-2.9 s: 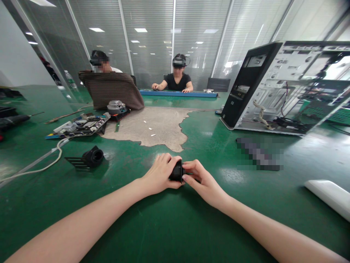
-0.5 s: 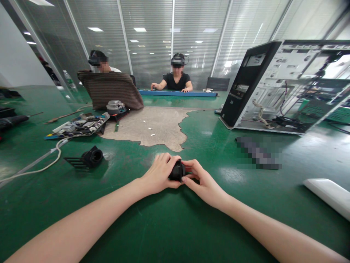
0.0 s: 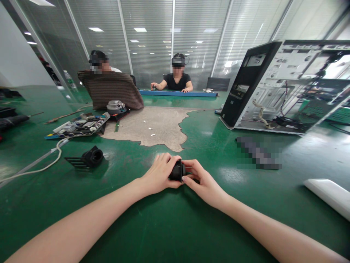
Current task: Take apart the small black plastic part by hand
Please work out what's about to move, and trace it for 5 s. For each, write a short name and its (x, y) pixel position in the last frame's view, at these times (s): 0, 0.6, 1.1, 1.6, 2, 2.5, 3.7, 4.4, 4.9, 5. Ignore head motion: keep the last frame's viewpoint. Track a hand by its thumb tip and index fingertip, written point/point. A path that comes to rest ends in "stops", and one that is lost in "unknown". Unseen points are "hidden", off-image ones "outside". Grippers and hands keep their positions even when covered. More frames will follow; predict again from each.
right hand: (191, 178)/(188, 164) (191, 178)/(188, 166) (190, 172)/(187, 164) (191, 178)/(188, 168) (190, 175)/(190, 166) (190, 173)/(190, 163) (191, 179)/(189, 166) (191, 177)/(191, 171) (192, 176)/(190, 171) (192, 176)/(189, 168)

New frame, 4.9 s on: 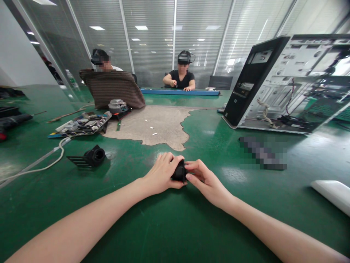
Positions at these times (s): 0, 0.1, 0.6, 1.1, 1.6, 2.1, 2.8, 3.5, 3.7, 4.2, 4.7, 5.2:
right hand: (194, 176)/(192, 171) (194, 176)/(192, 168) (194, 176)/(193, 169) (193, 176)/(193, 169) (194, 176)/(193, 170) (194, 177)/(194, 171) (193, 177)/(191, 163) (193, 179)/(192, 167) (194, 177)/(193, 168) (193, 179)/(194, 170) (193, 181)/(193, 169) (194, 181)/(193, 167)

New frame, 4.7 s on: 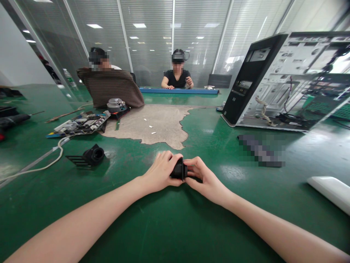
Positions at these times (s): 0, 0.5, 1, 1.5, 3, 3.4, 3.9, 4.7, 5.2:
right hand: (192, 178)/(192, 167) (192, 179)/(191, 165) (193, 178)/(196, 167) (190, 177)/(190, 165) (192, 173)/(190, 167) stops

